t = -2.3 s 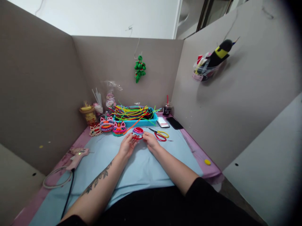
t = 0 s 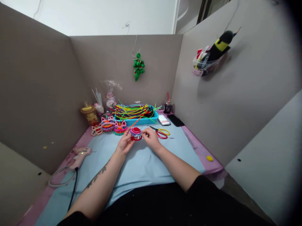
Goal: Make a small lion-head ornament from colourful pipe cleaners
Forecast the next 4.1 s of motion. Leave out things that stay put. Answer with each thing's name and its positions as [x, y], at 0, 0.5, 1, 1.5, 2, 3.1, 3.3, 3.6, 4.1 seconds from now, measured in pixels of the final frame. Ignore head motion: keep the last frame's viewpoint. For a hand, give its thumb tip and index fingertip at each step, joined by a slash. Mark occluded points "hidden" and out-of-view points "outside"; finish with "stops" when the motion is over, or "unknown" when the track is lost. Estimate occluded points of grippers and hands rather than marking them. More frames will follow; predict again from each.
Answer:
right hand: [142, 134]/[142, 135] [140, 136]/[139, 137] [142, 132]/[143, 133] [140, 135]/[139, 135] [141, 135]/[140, 136] [141, 134]/[142, 127] [141, 133]/[142, 134] [141, 133]/[142, 135] [140, 135]/[139, 135]

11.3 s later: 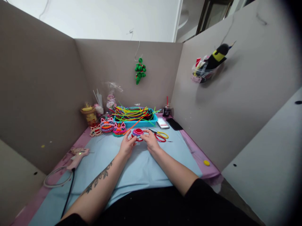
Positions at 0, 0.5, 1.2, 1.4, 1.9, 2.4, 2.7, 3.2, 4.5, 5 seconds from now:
red, blue and purple pipe-cleaner lion head: [138, 134] [137, 135] [136, 134] [136, 134] [135, 132] [136, 133] [138, 130] [137, 132] [137, 132] [143, 128]
right hand: [141, 135]/[144, 132] [140, 136]/[143, 132] [139, 136]/[142, 131] [140, 135]/[143, 131] [141, 135]/[141, 135] [139, 137]/[140, 138] [140, 135]/[141, 137] [139, 136]/[139, 137] [141, 135]/[142, 137] [144, 133]/[144, 135]

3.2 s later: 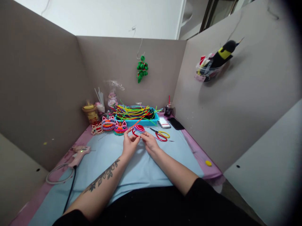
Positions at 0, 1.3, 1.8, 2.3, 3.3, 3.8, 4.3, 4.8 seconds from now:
red, blue and purple pipe-cleaner lion head: [138, 131] [139, 131] [144, 127] [136, 135] [135, 136] [137, 138] [135, 136] [138, 134]
left hand: [140, 137]/[132, 130] [141, 139]/[134, 134] [139, 137]/[131, 127] [141, 138]/[135, 129] [138, 138]/[136, 131] [138, 144]/[139, 132] [138, 137]/[131, 127] [139, 139]/[135, 128]
right hand: [140, 135]/[141, 136] [143, 134]/[143, 136] [145, 132]/[145, 134] [140, 142]/[137, 141] [140, 139]/[140, 140] [142, 136]/[143, 137] stops

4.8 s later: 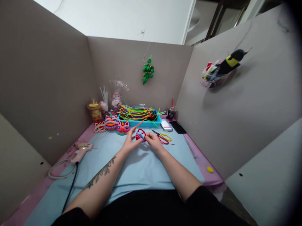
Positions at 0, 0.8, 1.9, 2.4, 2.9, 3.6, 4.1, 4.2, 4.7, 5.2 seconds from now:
red, blue and purple pipe-cleaner lion head: [141, 135] [143, 140] [137, 134] [138, 134] [139, 137] [138, 142] [138, 142] [139, 140] [139, 137] [139, 136]
green pipe cleaner: hidden hidden [143, 123] [161, 138] [167, 141] [161, 145] [162, 147] [163, 147] [163, 147] [166, 149]
left hand: [142, 139]/[137, 128] [140, 137]/[138, 141] [134, 131]/[133, 135] [139, 136]/[136, 135] [137, 135]/[137, 135] [139, 137]/[137, 136] [138, 135]/[137, 134] [137, 134]/[136, 134] [139, 140]/[142, 137] [140, 139]/[139, 133]
right hand: [145, 137]/[146, 139] [143, 122]/[141, 123] [146, 122]/[145, 123] [143, 136]/[141, 137] [148, 133]/[145, 134] [142, 140]/[139, 141] [140, 140]/[140, 141] [142, 138]/[141, 139] [144, 136]/[143, 138] [144, 137]/[143, 138]

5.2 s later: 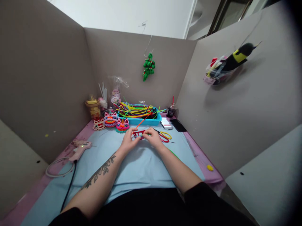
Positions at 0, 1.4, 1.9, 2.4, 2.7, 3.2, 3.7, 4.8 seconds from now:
green pipe cleaner: [166, 148] hidden hidden hidden hidden [164, 142] [162, 140] [159, 143]
left hand: [139, 137]/[139, 131] [140, 140]/[139, 137] [140, 139]/[139, 137] [140, 138]/[138, 135] [140, 139]/[138, 136] [142, 139]/[141, 137] [138, 133]/[136, 135] [133, 130]/[131, 131]

